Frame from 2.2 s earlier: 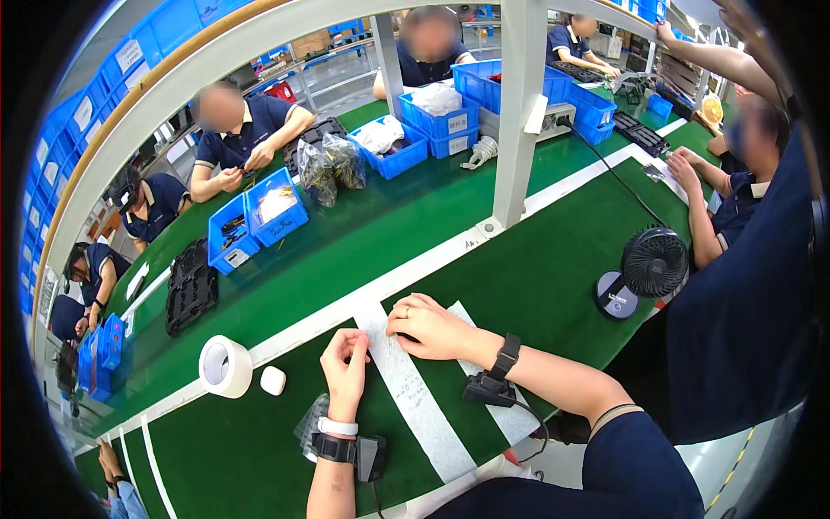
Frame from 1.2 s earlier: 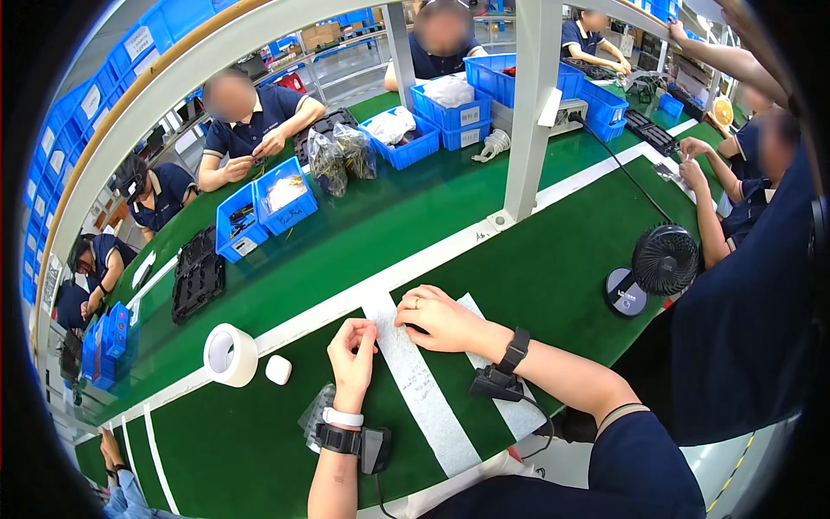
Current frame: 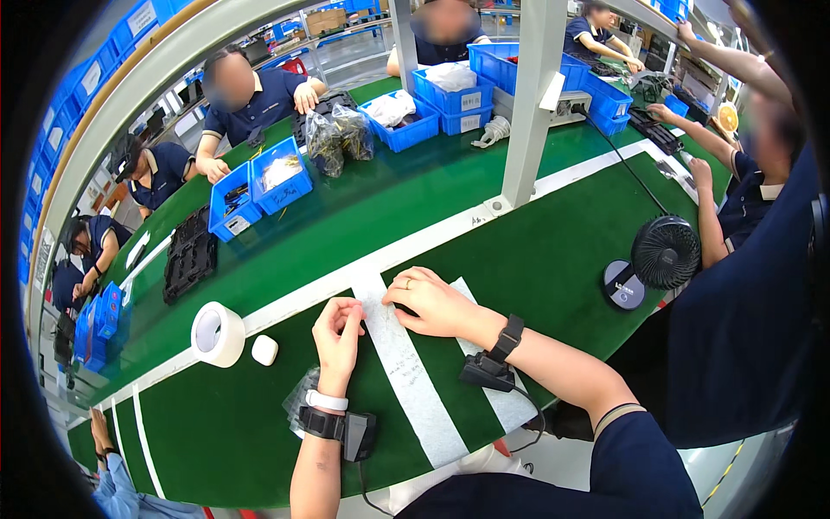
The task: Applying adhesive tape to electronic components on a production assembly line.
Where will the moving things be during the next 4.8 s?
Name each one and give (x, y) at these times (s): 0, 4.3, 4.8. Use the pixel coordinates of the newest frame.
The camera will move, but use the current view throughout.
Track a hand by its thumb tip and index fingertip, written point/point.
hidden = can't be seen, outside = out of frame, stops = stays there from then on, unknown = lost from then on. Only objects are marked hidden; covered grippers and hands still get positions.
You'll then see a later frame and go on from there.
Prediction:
right hand: (400, 312)/(390, 302) (408, 197)/(406, 97) (399, 293)/(388, 265)

